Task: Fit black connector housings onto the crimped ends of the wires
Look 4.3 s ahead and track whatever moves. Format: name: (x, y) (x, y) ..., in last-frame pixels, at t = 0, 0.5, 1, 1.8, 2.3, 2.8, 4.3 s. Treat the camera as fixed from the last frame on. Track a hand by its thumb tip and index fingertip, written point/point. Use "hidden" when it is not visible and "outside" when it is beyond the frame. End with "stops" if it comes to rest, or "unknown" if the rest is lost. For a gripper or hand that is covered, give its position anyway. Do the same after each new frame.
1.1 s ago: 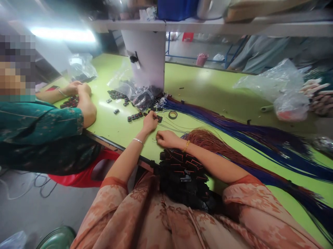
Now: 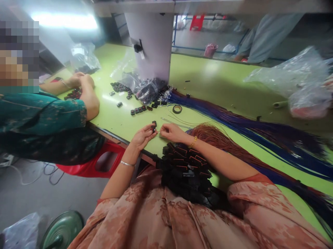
black connector housing: (153, 129) (156, 131) (157, 131) (159, 132) (158, 131) (160, 130) (162, 131)
left hand: (153, 132)/(154, 125) (156, 134)/(157, 127) (156, 134)/(157, 127) (160, 135)/(159, 128) (160, 133)/(159, 127) (160, 130)/(159, 126) (163, 130)/(161, 127)
right hand: (162, 133)/(162, 135) (162, 134)/(163, 135) (162, 133)/(165, 136) (162, 134)/(163, 136) (169, 122)/(169, 122) (164, 125)/(165, 126) (166, 126)/(167, 130)

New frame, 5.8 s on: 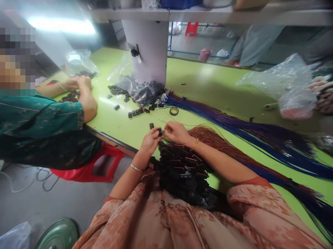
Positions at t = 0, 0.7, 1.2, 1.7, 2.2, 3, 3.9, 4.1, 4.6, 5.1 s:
black connector housing: (151, 126) (151, 126) (151, 126) (150, 127) (149, 127) (152, 132) (156, 133) (158, 133) (158, 134) (160, 134)
left hand: (160, 132)/(160, 128) (161, 133)/(160, 130) (176, 142)/(179, 137) (159, 130)/(160, 125) (147, 131)/(155, 126) (152, 131)/(151, 128) (156, 133)/(155, 130) (159, 134)/(156, 131) stops
right hand: (166, 131)/(166, 132) (165, 133)/(165, 134) (166, 127)/(166, 130) (160, 139)/(161, 139) (163, 133)/(161, 134) (162, 133)/(162, 136) (161, 134)/(164, 138) (161, 134)/(163, 138) (161, 133)/(163, 137) (165, 120)/(165, 121)

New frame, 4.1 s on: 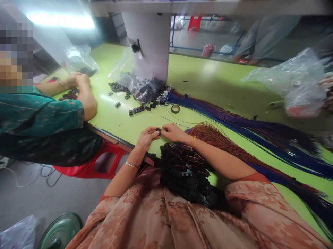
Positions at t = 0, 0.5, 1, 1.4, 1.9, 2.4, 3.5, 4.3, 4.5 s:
black connector housing: (159, 131) (159, 132) (162, 132) (163, 134) (161, 131) (160, 131) (162, 133) (167, 134) (167, 134)
left hand: (160, 132)/(157, 129) (162, 132)/(158, 130) (162, 131)/(159, 129) (166, 134)/(163, 132) (160, 131)/(159, 128) (160, 131)/(159, 128) (163, 131)/(160, 129) (169, 135)/(166, 131) (169, 135)/(167, 132)
right hand: (162, 132)/(165, 136) (163, 132)/(164, 135) (166, 118)/(166, 119) (164, 128)/(164, 129) (165, 131)/(167, 134) (165, 132)/(166, 134) (170, 121)/(169, 124) (169, 116)/(169, 117) (164, 118)/(163, 120)

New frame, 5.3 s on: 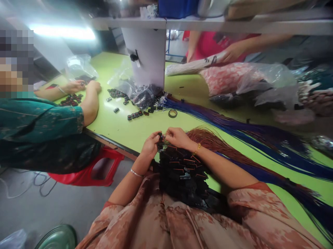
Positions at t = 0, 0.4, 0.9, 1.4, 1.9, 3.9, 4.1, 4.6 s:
brown and blue wire bundle with black connectors: (205, 139) (205, 139) (205, 139) (199, 146) (207, 145) (308, 154) (230, 142) (202, 154)
left hand: (162, 136)/(160, 132) (162, 136)/(161, 133) (164, 137)/(161, 134) (178, 141)/(175, 132) (215, 188)/(219, 169) unknown
right hand: (167, 137)/(167, 138) (166, 137)/(167, 138) (166, 138)/(166, 139) (188, 132)/(186, 130) (209, 148)/(209, 130) (284, 161)/outside (229, 153)/(236, 124) (214, 163)/(206, 150)

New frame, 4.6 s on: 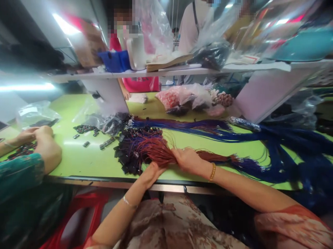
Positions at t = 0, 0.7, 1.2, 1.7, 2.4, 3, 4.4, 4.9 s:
brown and blue wire bundle with black connectors: (162, 154) (162, 163) (151, 163) (148, 161) (152, 158) (147, 156) (149, 158) (148, 159)
small roll of black tape: (142, 131) (142, 131) (142, 131) (142, 131) (142, 131) (141, 131) (141, 145) (135, 160)
left hand: (159, 166)/(167, 159) (155, 151)/(157, 148) (144, 158)/(151, 151) (143, 149)/(144, 145) (137, 147)/(137, 148) (136, 144)/(138, 146) (138, 147)/(137, 145) (137, 146)/(141, 151)
right hand: (179, 159)/(172, 152) (174, 127)/(174, 134) (150, 173)/(150, 148) (152, 173)/(145, 160) (165, 157)/(163, 154) (142, 133)/(143, 133) (141, 138)/(142, 143) (134, 156)/(141, 160)

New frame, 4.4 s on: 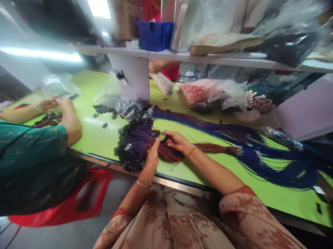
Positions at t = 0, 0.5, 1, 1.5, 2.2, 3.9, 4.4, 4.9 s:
small roll of black tape: (162, 137) (158, 153) (156, 165) hidden hidden (165, 160) (165, 172) hidden
left hand: (159, 138)/(158, 136) (158, 137)/(160, 143) (165, 151)/(164, 144) (164, 156)/(163, 143) (165, 160)/(165, 145) (163, 148)/(162, 146) (168, 155)/(163, 156) (168, 151)/(166, 147)
right hand: (163, 130)/(163, 135) (159, 149)/(164, 154) (159, 168)/(157, 161) (172, 162)/(171, 163) (156, 147)/(157, 147) (167, 153)/(170, 156) (164, 168)/(168, 172) (166, 140)/(165, 134)

